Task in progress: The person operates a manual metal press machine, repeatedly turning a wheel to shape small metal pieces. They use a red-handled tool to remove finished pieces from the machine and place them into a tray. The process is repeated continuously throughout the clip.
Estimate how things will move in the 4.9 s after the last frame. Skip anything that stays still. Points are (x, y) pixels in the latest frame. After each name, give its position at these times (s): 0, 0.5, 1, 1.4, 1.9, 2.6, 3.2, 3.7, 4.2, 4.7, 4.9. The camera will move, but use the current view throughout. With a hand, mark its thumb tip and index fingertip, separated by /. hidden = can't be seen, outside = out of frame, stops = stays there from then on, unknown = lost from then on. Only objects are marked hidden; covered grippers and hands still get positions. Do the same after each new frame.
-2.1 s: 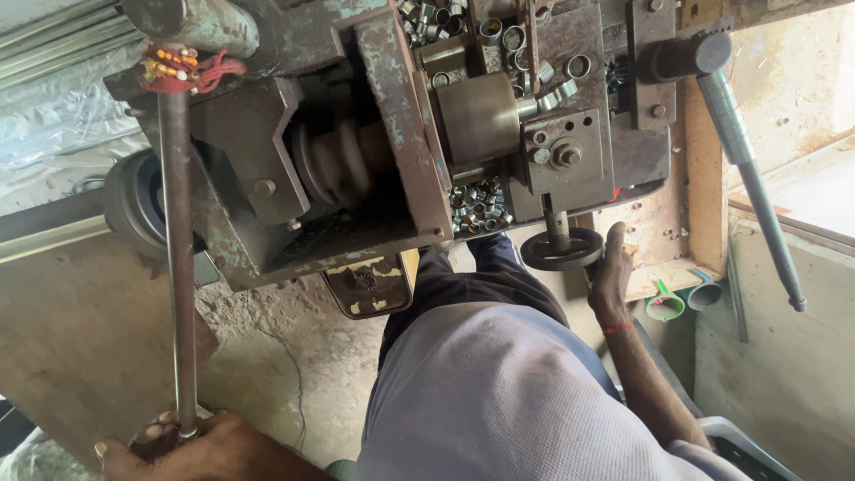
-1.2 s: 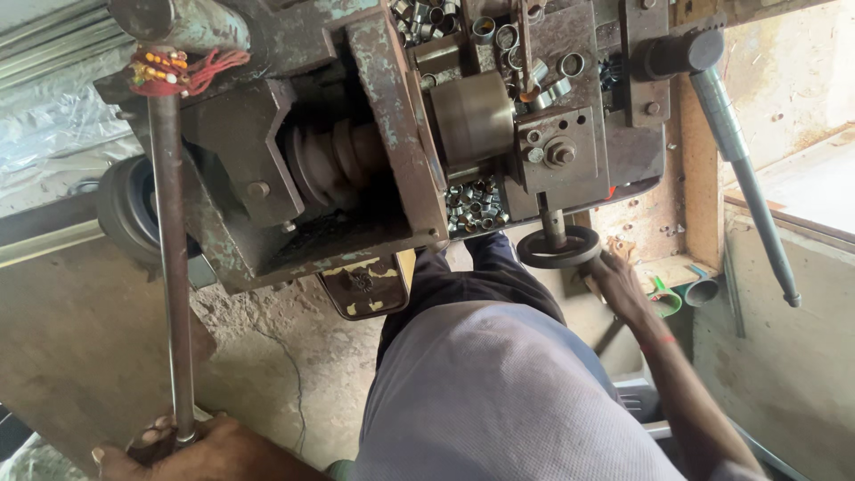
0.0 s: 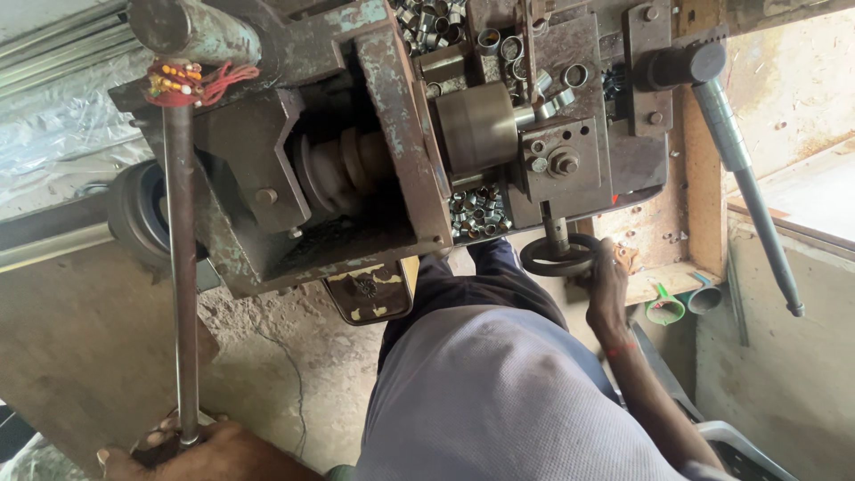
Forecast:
left hand: (155, 452)/(106, 458) (156, 453)/(108, 458) (159, 453)/(112, 455) (164, 450)/(123, 456) (159, 457)/(109, 457) (149, 456)/(107, 458) (154, 457)/(116, 459) (156, 459)/(115, 456) (164, 441)/(121, 446) (158, 446)/(114, 448) (154, 450)/(111, 452)
right hand: (602, 245)/(572, 250) (626, 227)/(583, 253) (527, 257)/(530, 265) (533, 275)/(526, 266) (562, 273)/(553, 266) (625, 232)/(583, 254) (582, 249)/(568, 275) (572, 281)/(560, 287) (530, 267)/(530, 260) (559, 262)/(547, 268) (618, 235)/(578, 248)

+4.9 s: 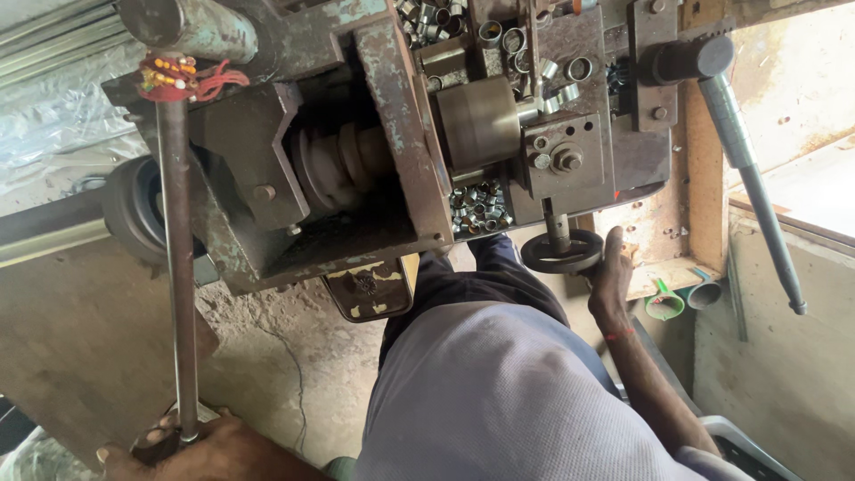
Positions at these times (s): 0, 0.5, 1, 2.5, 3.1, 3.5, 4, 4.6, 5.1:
long steel lever with ball end: (180, 267) (179, 267) (179, 267) (179, 270) (175, 274) (173, 272) (180, 268) (207, 267) (220, 263)
left hand: (152, 452)/(108, 455) (153, 460)/(108, 460) (151, 465)/(109, 462) (152, 452)/(109, 463) (156, 465)/(113, 465) (154, 448)/(106, 459) (128, 457)/(135, 444) (226, 423)/(220, 405) (264, 416)/(255, 401)
right hand: (620, 233)/(580, 246) (630, 225)/(587, 254) (572, 250)/(568, 249) (629, 228)/(581, 245) (596, 242)/(571, 268) (585, 266)/(576, 258) (560, 287)/(549, 279) (643, 141)/(644, 124) (563, 93)/(545, 92)

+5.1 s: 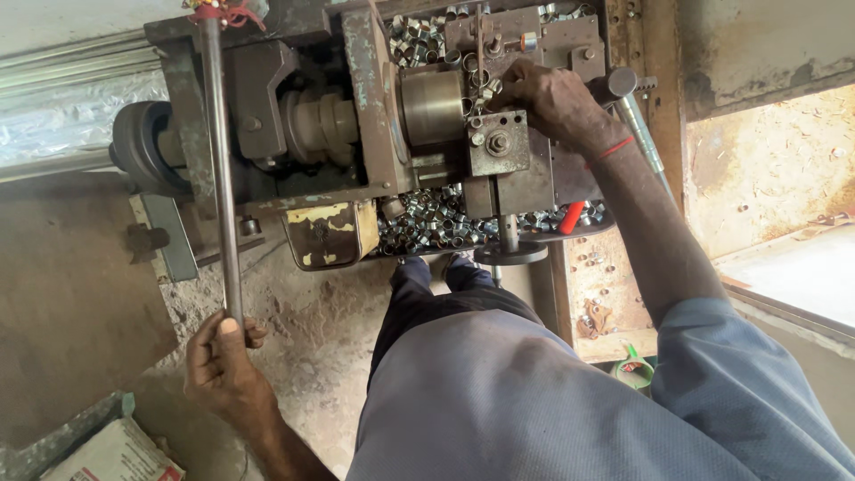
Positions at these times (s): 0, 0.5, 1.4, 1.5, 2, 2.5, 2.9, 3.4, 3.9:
long steel lever with ball end: (223, 187) (228, 205) stops
red-handled tool: (572, 216) (572, 216) (572, 216) (572, 216) (572, 216) (570, 207) (590, 245) (509, 271) (496, 265)
small steel ring: hidden (550, 188) (545, 244) (535, 243) (456, 258) (428, 264) (442, 262) (453, 255) (453, 258)
left hand: (228, 324)/(223, 314) (351, 294)/(336, 280) (541, 260)/(548, 239) (532, 261)/(538, 241) (461, 275)/(461, 264) (420, 287)/(434, 274) (434, 281)/(426, 258) (449, 274)/(448, 236) (449, 271)/(454, 242)
right hand: (507, 105)/(494, 105) (569, 195)/(548, 188) (550, 252)/(537, 248) (541, 254)/(532, 252) (566, 225)/(565, 231) (561, 199)/(582, 197) (575, 254)/(587, 242) (516, 289)/(525, 259) (511, 281)/(518, 259)

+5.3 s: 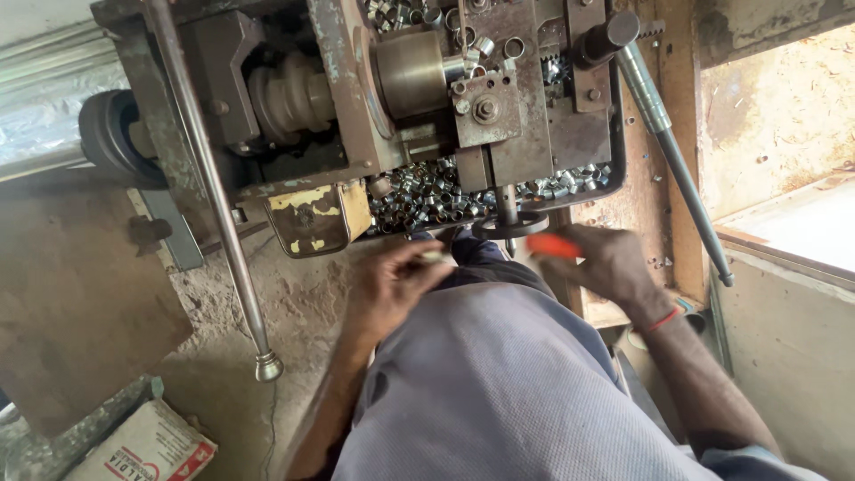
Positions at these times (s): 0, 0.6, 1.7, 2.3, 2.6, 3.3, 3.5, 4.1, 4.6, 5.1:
long steel lever with ball end: (208, 184) (208, 184) (197, 167) (205, 173) (209, 163) (215, 167) (217, 164) (213, 171) (217, 173) (223, 169)
red-handled tool: (556, 246) (551, 191) hidden hidden hidden hidden hidden hidden hidden hidden
small steel ring: (433, 257) (418, 187) hidden hidden hidden hidden hidden hidden hidden hidden
small steel ring: hidden hidden hidden (522, 80) (488, 149) (478, 168) (476, 167) hidden hidden hidden
left hand: (446, 272)/(441, 255) (412, 206)/(395, 200) (242, 310)/(212, 296) (249, 308)/(221, 298) (259, 305)/(232, 294) (268, 306)/(238, 294) (272, 302)/(242, 290) (290, 300)/(266, 290) (292, 300)/(269, 292) (295, 296)/(274, 291)
right hand: (543, 263)/(555, 241) (569, 205)/(568, 200) (516, 59)/(514, 13) (507, 94)/(511, 60) (476, 179)/(487, 105) (471, 207)/(549, 80) (473, 199)/(546, 80) (524, 43)/(522, 19) (493, 31)/(478, 21) (488, 46)/(472, 33)

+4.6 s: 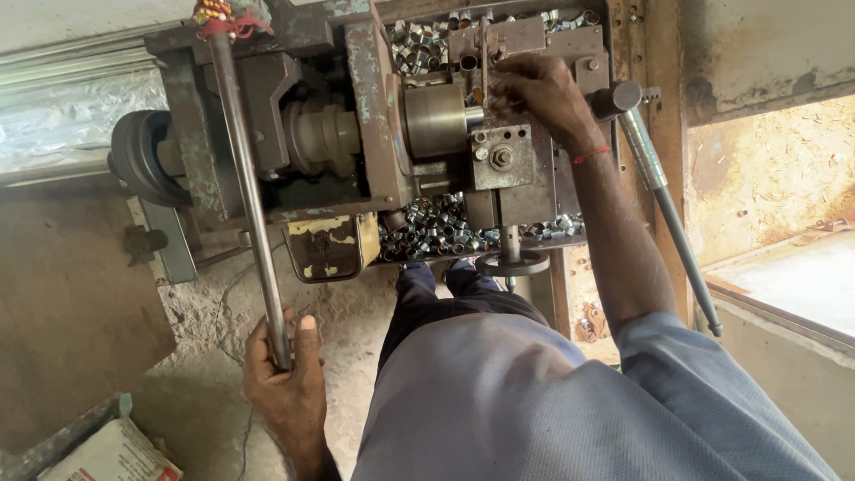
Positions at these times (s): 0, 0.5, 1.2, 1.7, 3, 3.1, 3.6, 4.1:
long steel lever with ball end: (250, 203) (256, 200) (181, 224) (142, 226) (244, 194) (244, 193) (248, 196) (243, 200)
short steel pipe: hidden hidden hidden hidden (593, 270) (586, 286) (645, 148) (529, 93)
left hand: (308, 326)/(284, 317) (311, 322)/(289, 316) (282, 334)/(263, 325) (264, 338)/(249, 329) (321, 317)/(285, 307) (321, 318)/(286, 307) (295, 321)/(271, 311) (282, 323)/(262, 312)
right hand: (510, 84)/(496, 73) (504, 96)/(489, 83) (564, 230)/(564, 226) (570, 183)/(578, 179) (589, 278)/(581, 282) (586, 303)/(577, 307) (643, 182)/(662, 170) (530, 100)/(558, 86)

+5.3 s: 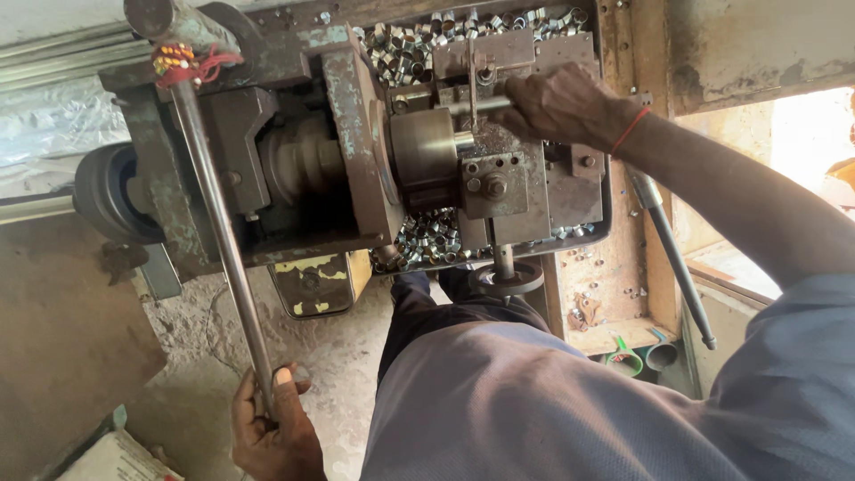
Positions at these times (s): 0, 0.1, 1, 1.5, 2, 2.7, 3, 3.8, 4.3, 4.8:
long steel lever with ball end: (226, 247) (226, 246) (230, 245) (175, 263) (178, 265) (185, 256) (196, 258) (167, 256) (146, 260) hidden
short steel pipe: (500, 103) (515, 114) (588, 235) (582, 229) hidden hidden hidden hidden hidden hidden
left hand: (283, 374)/(263, 362) (284, 375)/(265, 363) (282, 382)/(260, 377) (183, 411)/(194, 405) (156, 431)/(195, 413) (106, 417)/(148, 398) (94, 399)/(135, 385) (67, 436)/(106, 414) (89, 414)/(50, 425) unknown
right hand: (496, 113)/(514, 103) (495, 121)/(504, 104) (568, 243)/(589, 245) (578, 244)/(581, 249) (560, 236)/(560, 230) (479, 272)/(484, 272) (491, 272)/(501, 253) (462, 278)/(468, 288) (451, 293)/(462, 312) (480, 303)/(478, 307)

